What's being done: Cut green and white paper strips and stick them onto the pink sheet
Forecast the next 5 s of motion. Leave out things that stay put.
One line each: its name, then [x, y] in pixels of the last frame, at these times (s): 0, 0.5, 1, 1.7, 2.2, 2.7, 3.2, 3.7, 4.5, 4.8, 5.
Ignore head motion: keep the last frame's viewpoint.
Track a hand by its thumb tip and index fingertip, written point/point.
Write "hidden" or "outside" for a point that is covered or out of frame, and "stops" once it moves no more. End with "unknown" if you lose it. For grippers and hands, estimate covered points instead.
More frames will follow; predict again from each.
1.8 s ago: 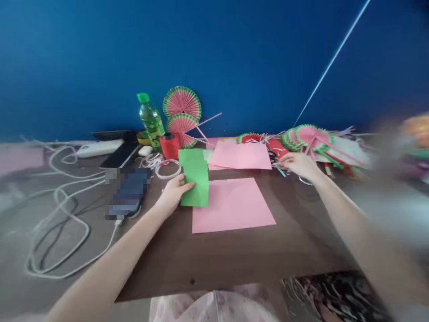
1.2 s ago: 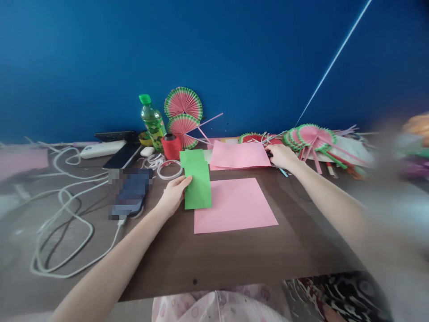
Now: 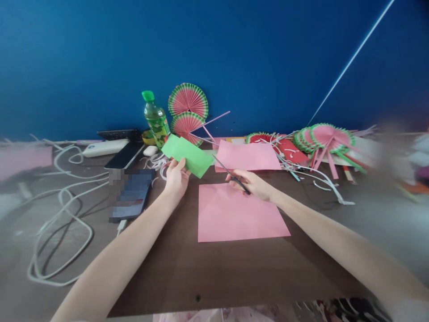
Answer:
green paper sheet: [187, 156] [193, 152] [194, 153] [199, 155] [197, 155] [198, 155] [202, 158] [207, 160] [211, 164] stops
left hand: [187, 160]/[183, 159] [193, 158]/[189, 155] [195, 158]/[191, 157] [195, 159]/[192, 156] [195, 159]/[192, 157] [198, 160]/[195, 157] [203, 162]/[201, 160] [208, 165]/[207, 160] [213, 169]/[213, 164] [217, 173]/[217, 167] [217, 174]/[217, 167]

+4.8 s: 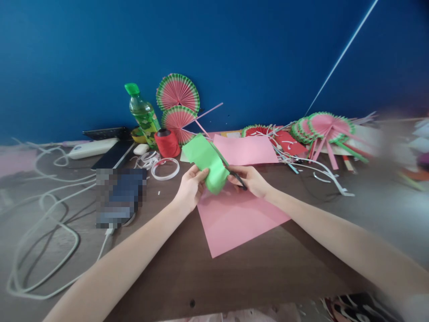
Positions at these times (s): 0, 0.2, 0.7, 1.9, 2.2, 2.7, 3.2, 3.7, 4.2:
green paper sheet: [206, 162] [206, 162] [209, 162] [172, 139] [179, 143] [183, 144] [182, 144] [188, 150] [170, 135]
left hand: [210, 170]/[210, 163] [210, 170]/[210, 163] [214, 172]/[214, 165] [176, 148]/[172, 144] [183, 150]/[180, 146] [187, 151]/[183, 147] [187, 150]/[183, 149] [192, 154]/[187, 146] [184, 149]/[180, 137]
right hand: [225, 178]/[219, 173] [225, 178]/[219, 173] [227, 176]/[219, 171] [225, 183]/[223, 180] [226, 185]/[222, 180] [226, 185]/[223, 180] [226, 184]/[225, 182] stops

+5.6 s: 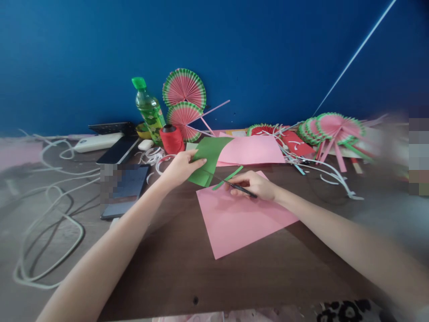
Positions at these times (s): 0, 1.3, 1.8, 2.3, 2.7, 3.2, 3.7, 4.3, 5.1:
green paper sheet: [208, 157] [209, 155] [194, 149] [194, 163] stops
black-handled scissors: [236, 186] [236, 187] [235, 182] [244, 151] [252, 147] [262, 155] stops
pink paper sheet: [244, 212] [244, 212] [244, 212] [244, 212] [244, 212] [231, 223] [236, 209] stops
short green paper strip: hidden hidden [213, 195] [213, 195] [213, 195] [208, 189] stops
left hand: [207, 162]/[208, 161] [208, 163]/[209, 163] [196, 153]/[194, 150] [189, 171]/[187, 154] [216, 190]/[214, 184] [205, 189]/[211, 186] [206, 192]/[206, 187] [203, 183]/[203, 184] [204, 185]/[202, 187]
right hand: [231, 194]/[225, 191] [230, 195]/[224, 192] [229, 190]/[226, 187] [241, 164]/[242, 147] [258, 154]/[255, 141] [269, 157]/[266, 153] [237, 174]/[233, 173] [249, 173]/[249, 173] [254, 181]/[255, 180]

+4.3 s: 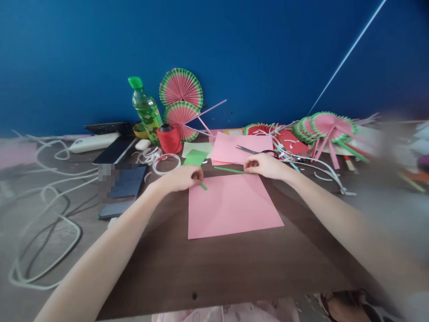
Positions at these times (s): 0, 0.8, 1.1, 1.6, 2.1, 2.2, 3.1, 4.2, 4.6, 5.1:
long green paper strip: [232, 170] [232, 174] [230, 174] [232, 185] [233, 185] [234, 185] [236, 186] stops
left hand: [200, 182]/[200, 183] [201, 184]/[200, 186] [205, 181]/[202, 182] [204, 183]/[202, 183] [205, 184]/[202, 183] [205, 183]/[202, 183] [212, 184]/[209, 184] [200, 168]/[199, 172] [193, 172]/[189, 162] [190, 171]/[185, 159]
right hand: [245, 171]/[246, 172] [250, 179]/[252, 178] [240, 173]/[228, 172] [246, 184]/[230, 188] [242, 188]/[241, 181] [243, 187]/[245, 180] [244, 188]/[247, 180] [242, 180]/[246, 180] [250, 154]/[250, 163] [265, 158]/[259, 152]

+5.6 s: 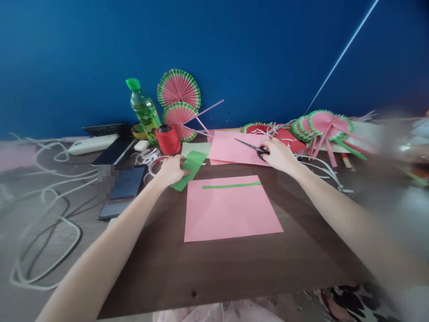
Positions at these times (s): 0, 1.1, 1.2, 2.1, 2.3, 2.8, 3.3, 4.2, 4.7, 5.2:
green paper sheet: [190, 168] [193, 166] [193, 170] [198, 186] [199, 186] [199, 187] [200, 187] [187, 183] [191, 164] [178, 166]
black-handled scissors: [257, 149] [244, 155] [247, 161] [249, 176] [249, 177] [248, 176] [248, 175] [247, 173] [247, 159] [245, 162]
left hand: [188, 172]/[185, 159] [191, 164]/[196, 155] [194, 161]/[198, 158] [204, 178]/[211, 159] [205, 178]/[213, 161] [205, 178]/[213, 161] [206, 178]/[215, 162] [196, 172]/[202, 161] [191, 161]/[196, 154] [212, 191]/[208, 189]
right hand: [264, 154]/[258, 148] [249, 164]/[241, 156] [251, 169]/[242, 165] [253, 182]/[242, 178] [253, 183]/[242, 179] [252, 181]/[242, 179] [251, 182]/[241, 179] [247, 178]/[240, 176] [250, 166]/[246, 156] [234, 175]/[224, 183]

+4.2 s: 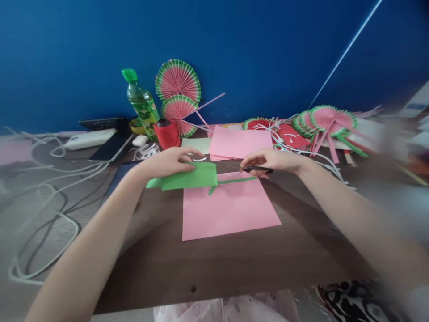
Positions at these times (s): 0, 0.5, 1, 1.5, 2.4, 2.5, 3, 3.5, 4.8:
green paper sheet: [186, 178] [190, 159] [177, 161] stops
black-handled scissors: [249, 168] [248, 154] [246, 157] stops
long green paper strip: [235, 181] [235, 181] [235, 181] [227, 181] [223, 185] stops
short green paper strip: [212, 191] [212, 191] [212, 189] [204, 192] [191, 194] stops
left hand: [196, 167]/[202, 157] [190, 156]/[196, 150] [212, 187]/[207, 185] [202, 193]/[191, 187] [192, 195]/[183, 187] [193, 194]/[184, 187] [195, 193]/[197, 190] [194, 187]/[197, 187] [198, 187]/[195, 187]
right hand: [248, 174]/[240, 172] [250, 161]/[246, 152] [234, 171]/[224, 179] [234, 173]/[226, 179] [234, 207]/[241, 199] stops

